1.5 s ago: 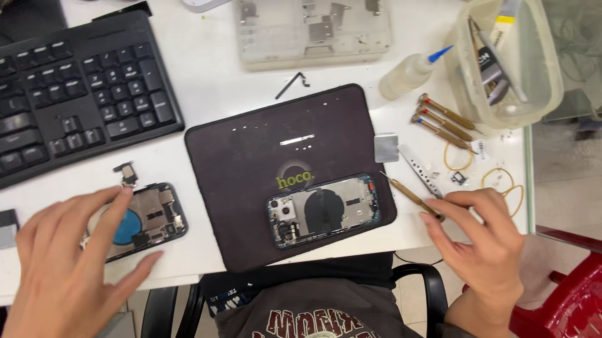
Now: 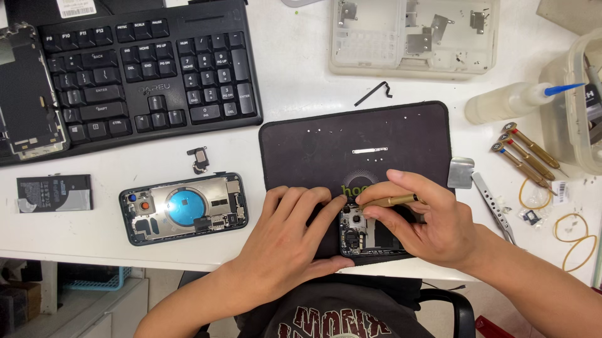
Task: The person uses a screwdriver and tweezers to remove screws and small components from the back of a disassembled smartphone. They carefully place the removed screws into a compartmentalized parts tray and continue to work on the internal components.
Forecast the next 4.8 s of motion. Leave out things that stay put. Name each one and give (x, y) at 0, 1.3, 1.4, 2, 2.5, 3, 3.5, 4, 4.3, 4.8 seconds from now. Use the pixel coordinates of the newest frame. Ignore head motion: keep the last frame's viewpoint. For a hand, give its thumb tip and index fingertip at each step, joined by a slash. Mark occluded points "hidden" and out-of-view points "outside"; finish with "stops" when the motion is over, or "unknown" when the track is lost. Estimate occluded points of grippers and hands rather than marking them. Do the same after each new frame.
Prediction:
gold precision screwdriver with black band: (388, 201) (356, 197) (354, 197) (392, 215) (406, 204) (392, 207) (370, 218) hidden hidden hidden
left hand: (348, 270)/(338, 198) (347, 264)/(336, 206) (346, 265)/(337, 203) (352, 276)/(340, 198) (337, 219)/(333, 209) (333, 217)/(319, 227) (335, 221)/(325, 220) (338, 225)/(327, 220) stops
right hand: (373, 210)/(399, 171) (378, 237)/(326, 202) (374, 226)/(332, 190) (377, 228)/(374, 163) (392, 211)/(403, 159) (377, 217)/(379, 174) (377, 233)/(365, 225) (361, 229)/(352, 202) (382, 238)/(344, 209) (385, 226)/(341, 204)

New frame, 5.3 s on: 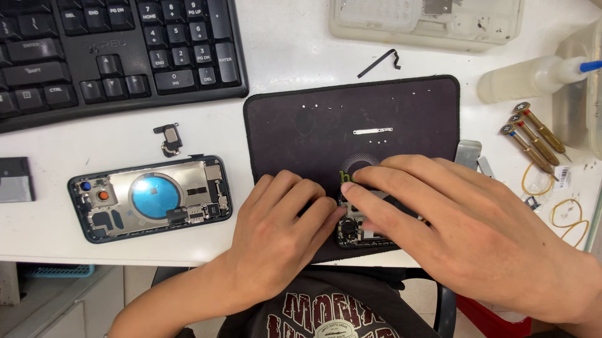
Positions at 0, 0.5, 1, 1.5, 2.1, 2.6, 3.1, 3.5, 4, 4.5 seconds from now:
gold precision screwdriver with black band: hidden hidden (417, 206) (465, 191) (462, 190) (524, 192) (508, 192) (507, 191) (470, 205) (422, 197)
left hand: (340, 214)/(331, 206) (339, 212)/(326, 209) (338, 206)/(327, 201) (361, 222)/(362, 206) (383, 221)/(386, 212) outside outside outside (372, 158)/(384, 112) (354, 258)/(358, 174)
right hand: (396, 224)/(359, 185) (394, 217)/(365, 171) (413, 210)/(406, 167) (454, 199)/(481, 138) (452, 204)/(466, 142) (499, 199)/(570, 143) (492, 198)/(543, 142) (491, 197)/(541, 141) (447, 210)/(508, 159) (403, 203)/(431, 168)

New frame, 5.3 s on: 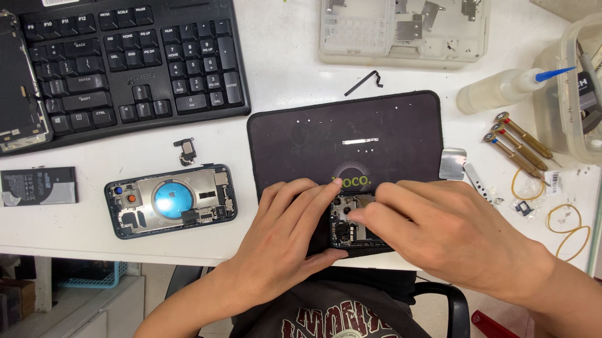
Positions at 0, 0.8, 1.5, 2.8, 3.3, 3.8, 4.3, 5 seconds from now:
gold precision screwdriver with black band: hidden hidden (443, 179) (454, 151) (425, 163) (483, 150) (477, 149) (482, 148)
left hand: (342, 259)/(338, 181) (340, 260)/(333, 182) (372, 212)/(365, 201) (332, 176)/(328, 168) (368, 197)/(367, 177) (367, 130)/(346, 130) outside outside
right hand: (367, 225)/(369, 211) (360, 236)/(341, 172) (429, 187)/(447, 130) (440, 160)/(460, 108) (417, 172)/(421, 128) (471, 159)/(501, 106) (465, 156)/(493, 104) (468, 157)/(500, 101)

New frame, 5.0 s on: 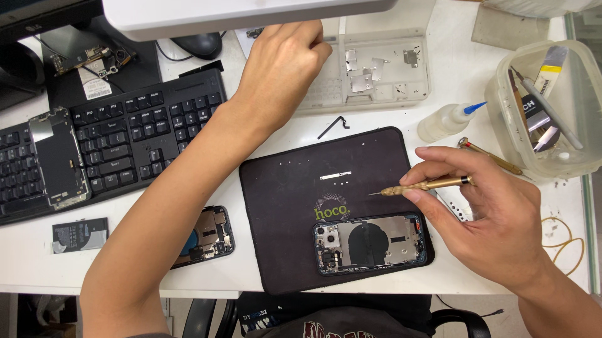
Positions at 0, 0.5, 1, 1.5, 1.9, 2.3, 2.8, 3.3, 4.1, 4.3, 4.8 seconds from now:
gold precision screwdriver with black band: (420, 186) (415, 187) (409, 190) (366, 238) (356, 232) (351, 235) hidden hidden (355, 235) (355, 233) (348, 232)
left hand: (307, 58)/(317, 51) (306, 60)/(319, 53) (309, 63)/(318, 55) (325, 302)/(307, 213) (322, 294)/(308, 221) (323, 294)/(309, 224) (319, 292)/(307, 222) (320, 293)/(305, 225) (317, 250)/(312, 242) (304, 244)/(295, 241) (299, 248)/(285, 249)
right hand: (414, 194)/(424, 148) (408, 192)/(416, 151) (404, 195)/(409, 154) (363, 247)/(357, 215) (354, 239)/(347, 206) (348, 239)/(342, 210) (357, 265)/(333, 248) (324, 266)/(298, 223) (349, 247)/(339, 187) (347, 241)/(337, 191) (341, 243)/(326, 195)

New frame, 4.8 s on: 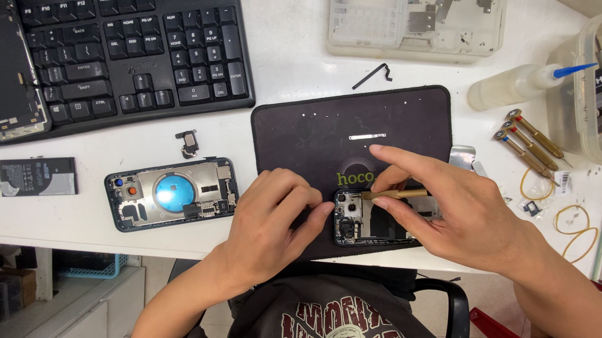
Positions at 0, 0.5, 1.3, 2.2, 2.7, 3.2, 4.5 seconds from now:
gold precision screwdriver with black band: (397, 194) (391, 198) hidden (395, 198) (437, 176) (433, 179) (467, 169)
left hand: (329, 207)/(314, 207) (336, 213)/(324, 204) (333, 212)/(326, 200) (332, 200)/(315, 205) (361, 216)/(361, 204) (362, 210)/(357, 204) outside
right hand: (380, 205)/(379, 148) (381, 211)/(372, 159) (388, 228)/(326, 194) (388, 212)/(382, 149) (432, 185)/(445, 123) (432, 189)/(443, 127) (461, 180)/(482, 119)

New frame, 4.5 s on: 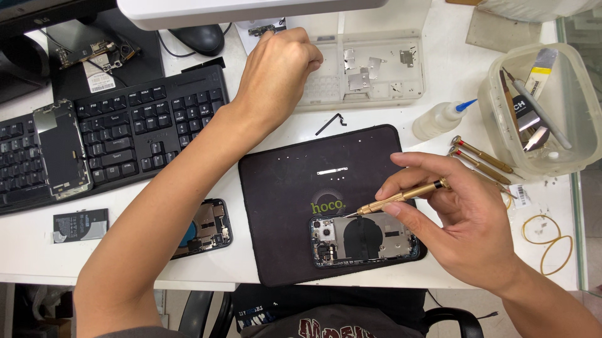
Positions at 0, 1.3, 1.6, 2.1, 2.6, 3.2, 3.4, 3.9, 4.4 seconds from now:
gold precision screwdriver with black band: (397, 198) (378, 220) (349, 256) (353, 268) (358, 266) (420, 245) stops
left hand: (314, 60)/(316, 60) (312, 222)/(310, 195) (328, 285)/(314, 210) (327, 277)/(316, 211) (328, 277)/(317, 210) (314, 231)/(310, 231) (319, 228)/(312, 230) (303, 76)/(300, 78) (303, 50)/(305, 50)
right hand: (395, 208)/(398, 159) (378, 225)/(380, 188) (359, 276)/(353, 261) (349, 279)/(346, 268) (356, 278)/(359, 274) (420, 244)/(438, 235) (420, 245)/(438, 235) (422, 239)/(442, 229) (422, 242)/(440, 229)

